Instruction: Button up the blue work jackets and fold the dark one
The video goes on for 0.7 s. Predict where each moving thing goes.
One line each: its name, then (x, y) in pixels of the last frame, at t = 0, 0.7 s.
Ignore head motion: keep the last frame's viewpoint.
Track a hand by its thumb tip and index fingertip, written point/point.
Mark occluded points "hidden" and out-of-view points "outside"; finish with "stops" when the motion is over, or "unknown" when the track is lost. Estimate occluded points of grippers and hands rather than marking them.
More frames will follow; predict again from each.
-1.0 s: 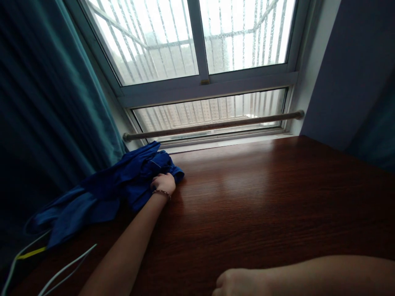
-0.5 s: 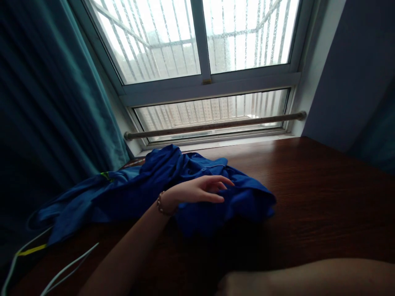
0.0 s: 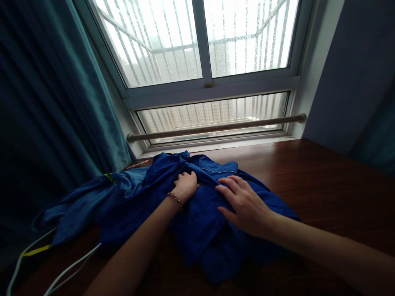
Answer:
dark blue work jacket with neon stripes: (201, 210) (240, 226)
right hand: (223, 209)/(220, 191) (250, 177)/(253, 166)

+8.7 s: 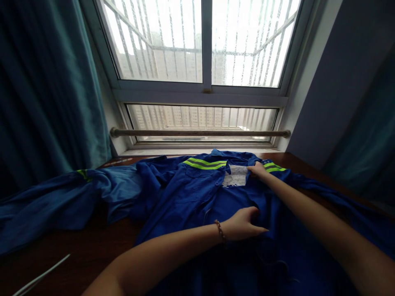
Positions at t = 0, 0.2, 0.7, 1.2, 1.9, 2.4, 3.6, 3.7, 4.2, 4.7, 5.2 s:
dark blue work jacket with neon stripes: (238, 210) (237, 211) (232, 211) (233, 215) (233, 219) (230, 217) stops
left hand: (266, 236)/(262, 221) (262, 269)/(255, 257) (220, 197)/(214, 192) (233, 218)/(226, 223) (230, 184)/(227, 176) (227, 179)/(226, 179) (229, 178)/(225, 177) (229, 178)/(225, 178) (229, 175)/(226, 178) (227, 175)/(223, 175) (228, 180)/(225, 173)

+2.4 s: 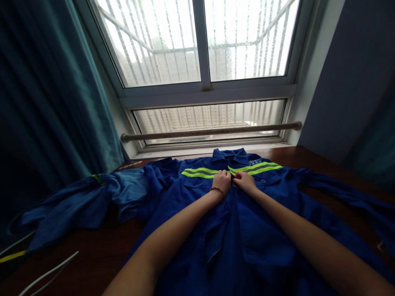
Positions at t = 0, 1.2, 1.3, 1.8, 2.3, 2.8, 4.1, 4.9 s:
dark blue work jacket with neon stripes: (233, 217) (231, 215) (231, 215) (231, 215) (230, 214) (231, 215) (227, 209) (226, 209)
left hand: (229, 178)/(228, 178) (231, 177)/(227, 176) (231, 177)/(227, 177) (231, 174)/(228, 178) (229, 174)/(225, 174) (230, 179)/(227, 172) (217, 188)/(219, 189) (213, 189)/(217, 183)

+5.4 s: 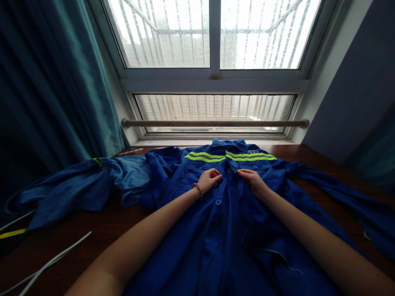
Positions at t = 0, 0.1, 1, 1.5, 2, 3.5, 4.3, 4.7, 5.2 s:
dark blue work jacket with neon stripes: (230, 201) (230, 201) (229, 200) (229, 201) (231, 199) (231, 199) (231, 189) (229, 187) (227, 189)
left hand: (223, 176)/(221, 177) (224, 178)/(221, 178) (229, 177)/(225, 177) (230, 177)/(228, 178) (234, 174)/(230, 176) (232, 179)/(229, 173) (229, 163)/(227, 162) (222, 176)/(221, 177) (226, 183)/(222, 183)
right hand: (238, 172)/(236, 172) (236, 174)/(234, 174) (233, 176)/(228, 176) (232, 178)/(230, 179) (233, 176)/(236, 176) (232, 177)/(236, 182) (232, 184)/(230, 180) (233, 180)/(233, 177) (230, 182)/(226, 181)

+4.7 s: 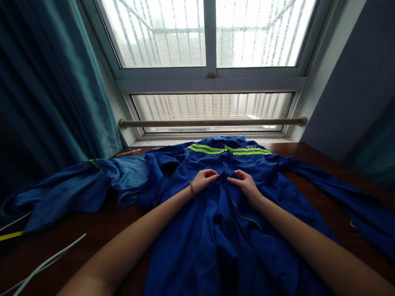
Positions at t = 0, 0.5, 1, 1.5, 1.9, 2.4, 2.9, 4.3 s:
left hand: (219, 176)/(218, 177) (223, 182)/(219, 182) (226, 186)/(224, 182) (225, 183)/(224, 182) (225, 181)/(222, 182) unknown
right hand: (229, 179)/(230, 176) (227, 181)/(223, 180) (227, 182)/(226, 180) (229, 182)/(226, 183) (226, 184)/(224, 184) (225, 185)/(224, 182) (224, 184)/(225, 180) (248, 184)/(247, 182)

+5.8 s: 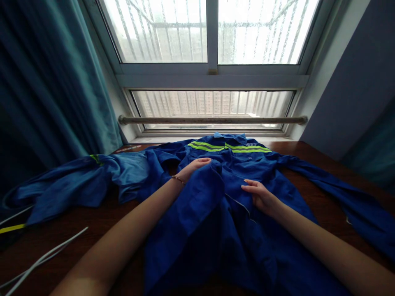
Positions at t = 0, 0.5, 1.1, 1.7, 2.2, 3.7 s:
left hand: (215, 160)/(215, 161) (233, 205)/(232, 199) (236, 198)/(233, 195) (231, 194)/(229, 195) (228, 196)/(229, 196) (234, 197)/(232, 198)
right hand: (242, 189)/(241, 186) (242, 190)/(240, 192) (241, 189)/(238, 192) (241, 190)/(237, 194) (242, 190)/(240, 188) (238, 195)/(238, 195)

